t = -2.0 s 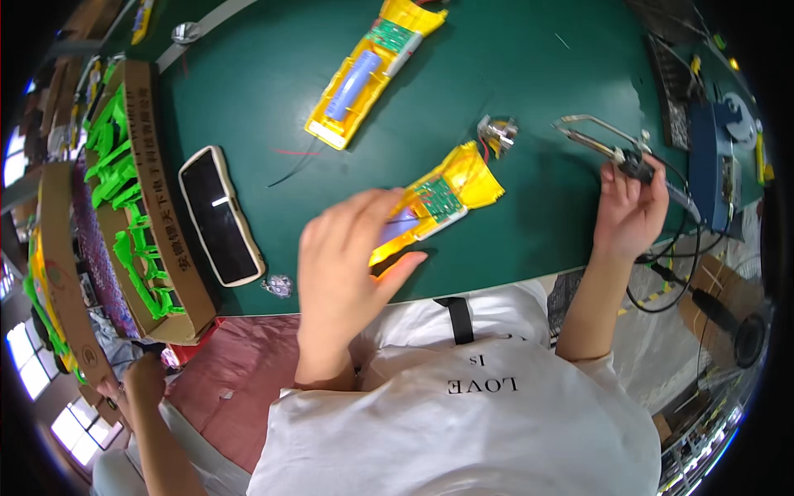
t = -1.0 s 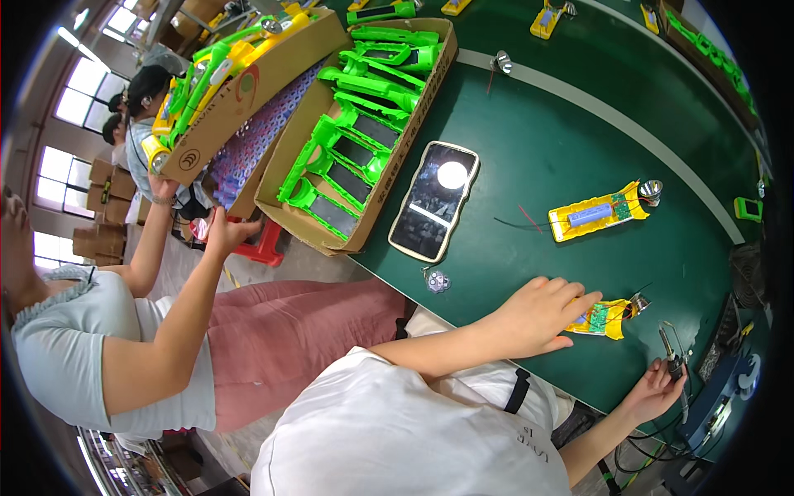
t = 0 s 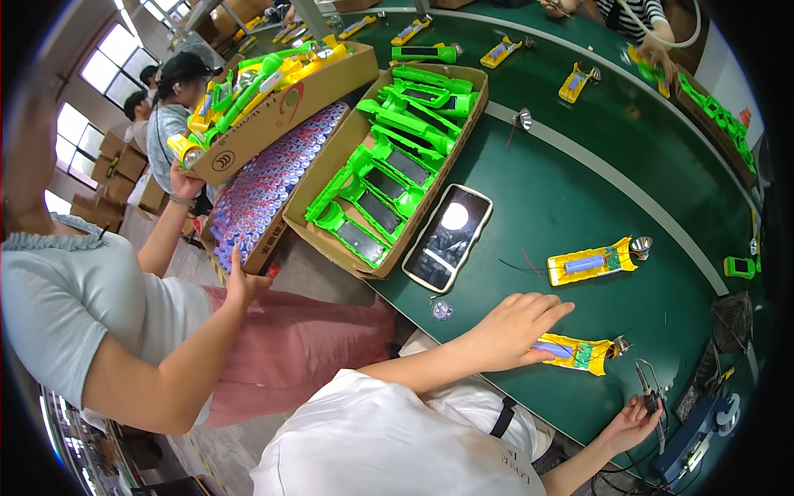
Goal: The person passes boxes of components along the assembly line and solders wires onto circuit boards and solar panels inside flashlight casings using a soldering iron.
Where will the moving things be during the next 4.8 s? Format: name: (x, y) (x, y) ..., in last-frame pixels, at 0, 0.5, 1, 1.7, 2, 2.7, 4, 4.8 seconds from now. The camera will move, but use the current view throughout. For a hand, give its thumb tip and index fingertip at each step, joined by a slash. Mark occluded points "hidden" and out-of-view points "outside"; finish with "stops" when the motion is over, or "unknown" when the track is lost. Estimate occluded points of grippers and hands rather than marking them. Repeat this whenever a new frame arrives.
cardboard box of yellow and green flashlights: (273, 105) (273, 105) (273, 105) (273, 105) (273, 105) (273, 105) (281, 121) (280, 112)

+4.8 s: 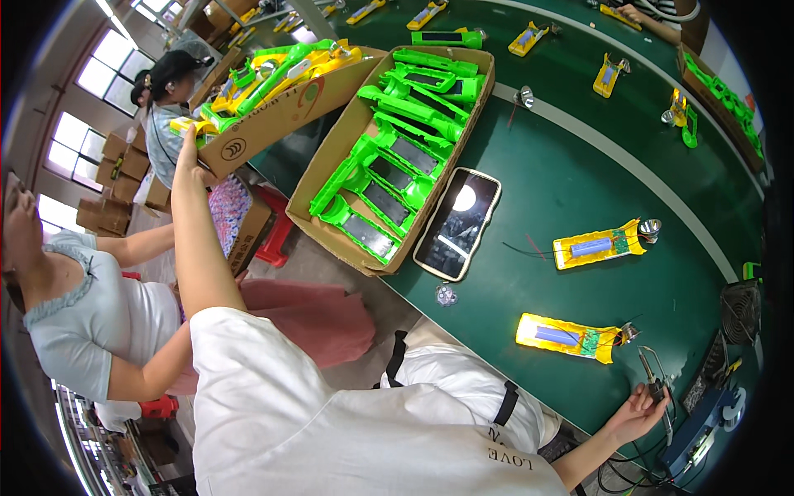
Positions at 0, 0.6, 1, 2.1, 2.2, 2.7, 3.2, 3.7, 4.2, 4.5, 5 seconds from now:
soldering iron: (655, 388) (655, 395) (651, 386) (654, 394) (654, 395) (654, 398) (650, 399) (652, 399) (665, 391) (668, 387) (678, 388)
yellow flashlight casing with battery: (599, 246) (599, 246) (599, 246) (599, 246) (599, 246) (599, 246) (590, 251) (582, 254) stops
cardboard box of yellow and green flashlights: (279, 105) (300, 117) stops
left hand: (194, 123)/(221, 137) (241, 175)/(258, 172) (270, 231)/(261, 227) (613, 321)/(615, 315) (605, 315)/(607, 311) (548, 260)/(560, 222) (553, 264)/(566, 240) (571, 329)/(586, 319) (574, 376)/(583, 370) (562, 372)/(569, 368) (531, 378)/(535, 373)
right hand: (666, 400)/(664, 384) (665, 404)/(665, 389) (662, 400)/(661, 385) (662, 413)/(664, 396) (663, 413)/(664, 396) (662, 415)/(664, 399) (658, 415)/(660, 399) (658, 418)/(658, 403) (673, 407)/(668, 395) (679, 400)/(665, 400) (689, 402)/(679, 398)

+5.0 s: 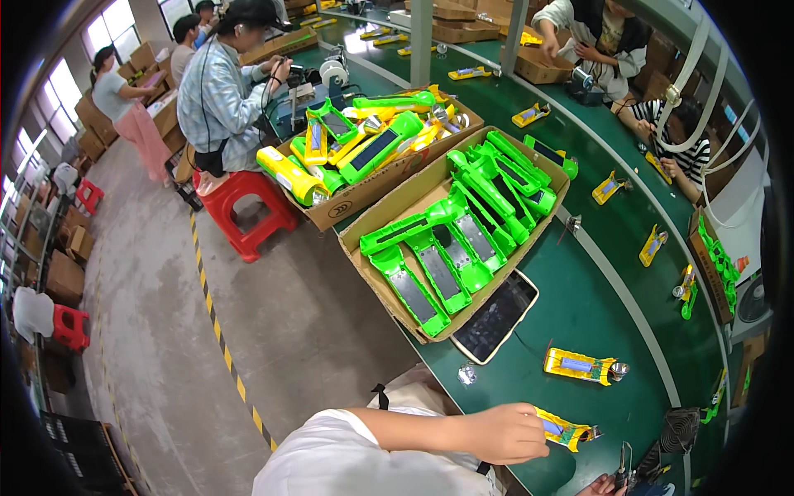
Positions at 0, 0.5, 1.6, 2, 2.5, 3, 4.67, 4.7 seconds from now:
soldering iron: (620, 477) (621, 473) (614, 476) (613, 482) (604, 491) outside (587, 492) (587, 491)
cardboard box of yellow and green flashlights: (370, 151) (377, 149) (412, 128) (431, 100) (491, 57) (537, 66) hidden hidden
left hand: (536, 454)/(541, 450) (283, 194)/(300, 197) (353, 174)/(357, 177) (369, 128)/(370, 131) (470, 75)/(463, 73) (532, 92)/(524, 92) (609, 326)/(618, 311) (619, 315)/(625, 300)
right hand: (628, 488)/(620, 484) (627, 486)/(618, 482) (619, 485)/(620, 475) (618, 492)/(621, 480) outside/(611, 493) outside outside outside

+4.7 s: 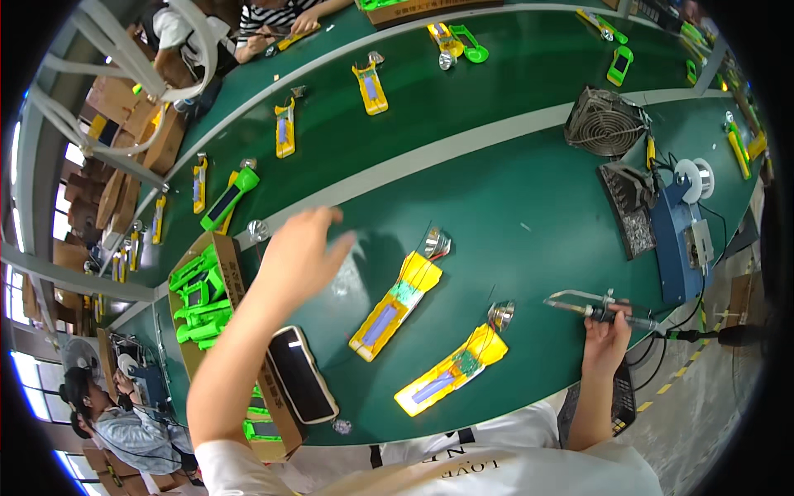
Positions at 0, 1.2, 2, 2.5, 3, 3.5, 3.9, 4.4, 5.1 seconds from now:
soldering iron: (600, 312) (604, 322) (609, 320) (606, 310) (606, 303) stops
yellow flashlight casing with battery: (285, 129) (285, 129) (293, 148) (326, 252) (323, 261) stops
green casing with solar panel: (247, 406) (247, 406) (247, 406) (247, 406) (247, 406) (247, 406) (247, 406) (255, 404) (310, 363)
left hand: (345, 240)/(335, 218) (374, 198)/(357, 175) (294, 179)/(279, 185) (317, 295)/(299, 265) (409, 401)/(417, 385) (473, 341)/(472, 314) (392, 399)/(388, 368) (250, 411)/(244, 392) (331, 401)/(334, 385)
right hand: (622, 317)/(613, 310) (624, 323)/(617, 316) (628, 322)/(622, 309) (627, 313)/(616, 303) (627, 305)/(616, 298) stops

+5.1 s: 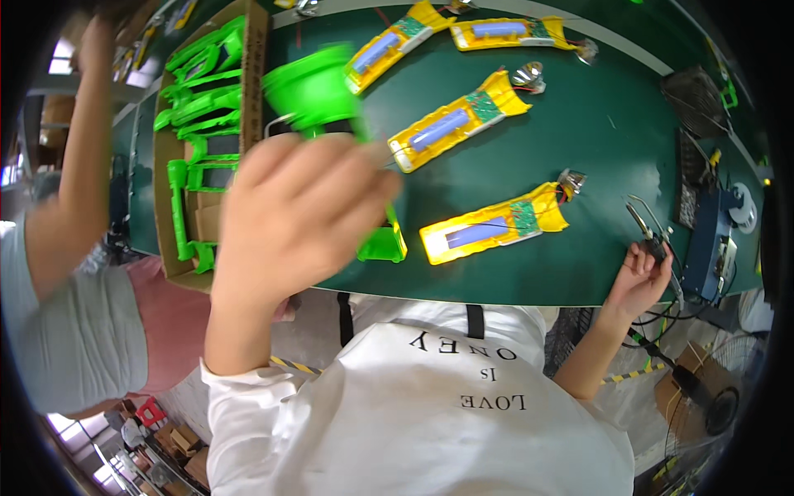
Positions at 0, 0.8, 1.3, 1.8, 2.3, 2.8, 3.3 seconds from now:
soldering iron: (654, 246) (655, 251) (658, 254) (635, 259) (529, 217) (507, 216) (502, 214)
green casing with solar panel: (341, 143) (464, 193) stops
left hand: (358, 205)/(375, 177) (554, 204)/(555, 179) (485, 248)/(488, 239) (407, 249)/(404, 239) (408, 228)/(406, 226) stops
right hand: (670, 260)/(662, 243) (671, 266)/(667, 250) (673, 269)/(666, 252) (668, 275)/(649, 246) (540, 216)/(541, 202) (516, 216)/(520, 203) (512, 213)/(516, 200)

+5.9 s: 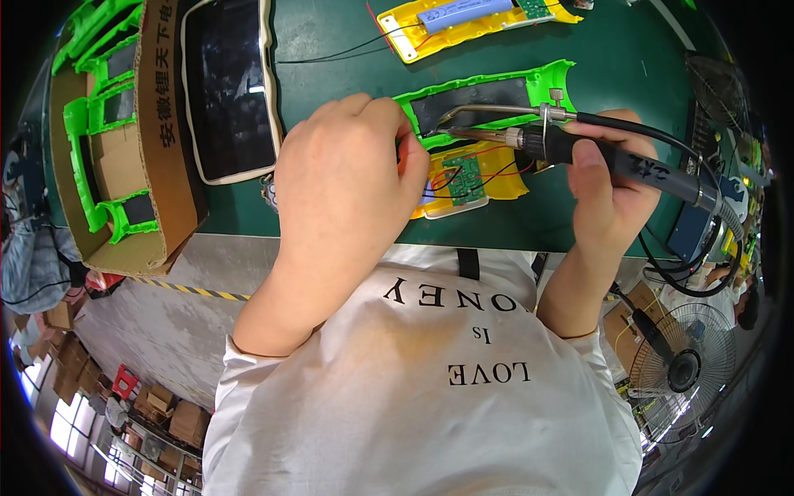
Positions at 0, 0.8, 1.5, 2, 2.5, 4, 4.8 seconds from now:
soldering iron: (552, 144) (553, 144) (629, 147) (636, 153) (557, 145) hidden (563, 140)
right hand: (571, 148)/(578, 132) (569, 148)/(578, 132) (658, 155)/(648, 140) (665, 166)/(654, 147) (577, 146)/(585, 134) unknown

